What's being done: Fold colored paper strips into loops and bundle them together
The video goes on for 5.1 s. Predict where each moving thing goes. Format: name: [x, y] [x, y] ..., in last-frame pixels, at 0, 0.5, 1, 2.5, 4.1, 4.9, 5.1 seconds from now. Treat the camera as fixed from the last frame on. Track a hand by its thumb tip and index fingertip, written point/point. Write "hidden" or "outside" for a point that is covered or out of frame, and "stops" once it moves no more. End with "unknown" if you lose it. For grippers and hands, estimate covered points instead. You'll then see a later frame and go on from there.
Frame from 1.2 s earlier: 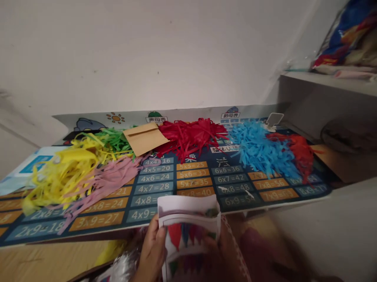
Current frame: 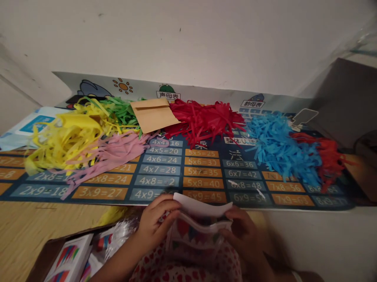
white packet with colorful tassel picture: [197, 230] [197, 229] [198, 229] [183, 235] [204, 224] [202, 230] [202, 231]
left hand: [175, 211]/[180, 209] [177, 210]/[186, 205] [182, 215]/[182, 216] [181, 224]/[184, 214] [193, 216]/[208, 201] [208, 220]/[216, 213] [213, 221]/[218, 215]
right hand: [222, 230]/[226, 217] [222, 225]/[219, 210] [225, 224]/[219, 224] [198, 217]/[193, 218] [202, 229]/[203, 218] [193, 235]/[199, 230] [191, 235]/[197, 230]

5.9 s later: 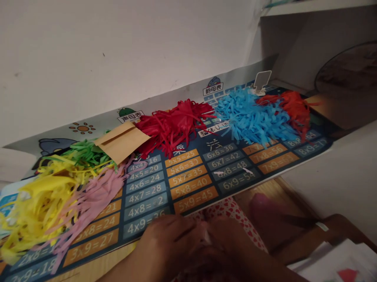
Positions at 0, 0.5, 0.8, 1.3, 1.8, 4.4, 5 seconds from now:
white packet with colorful tassel picture: [203, 243] [204, 246] [200, 244] [197, 244] [199, 250] hidden hidden
folded brown kraft paper sheet: [122, 142] [122, 142] [122, 142] [122, 142] [122, 142] [110, 129] [156, 186]
left hand: [207, 242]/[207, 230] [201, 250]/[205, 236] [187, 247]/[192, 232] [195, 252]/[198, 236] [194, 244]/[198, 239] [87, 116]/[93, 118] [84, 149]/[101, 146]
right hand: [198, 252]/[201, 243] [198, 255]/[195, 247] [204, 246]/[198, 223] [201, 241]/[194, 231] [203, 237]/[199, 233] [188, 153]/[177, 129] [157, 122]/[162, 122]

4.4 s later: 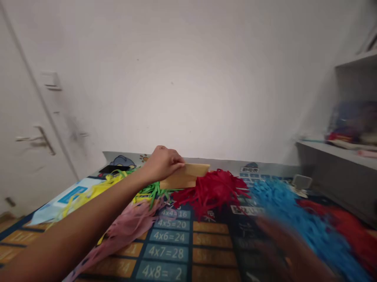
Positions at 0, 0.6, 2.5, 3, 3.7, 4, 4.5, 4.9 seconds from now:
folded brown kraft paper sheet: [184, 176] [206, 247] [200, 240] [203, 230] [200, 221] stops
left hand: [183, 167]/[183, 168] [189, 192]/[191, 192] [200, 184]/[195, 196] [198, 174]/[194, 185] outside outside outside outside
right hand: [247, 230]/[248, 208] [238, 198]/[232, 195] [237, 247]/[234, 236] [261, 216]/[283, 190] outside outside outside outside

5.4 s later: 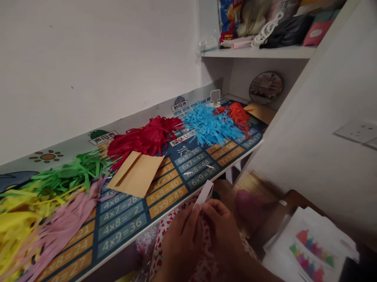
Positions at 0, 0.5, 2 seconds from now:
left hand: [197, 218]/[200, 207] [199, 216]/[201, 207] [195, 217]/[194, 201]
right hand: [203, 205]/[205, 208] [214, 210]/[215, 211] [200, 203]/[201, 205]

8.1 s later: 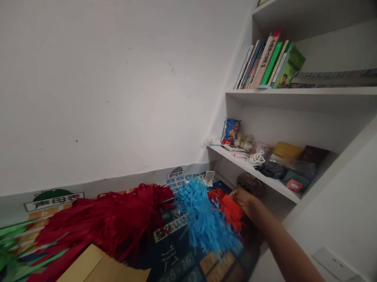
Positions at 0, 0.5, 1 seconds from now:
folded brown kraft paper sheet: [103, 269] [103, 269] outside

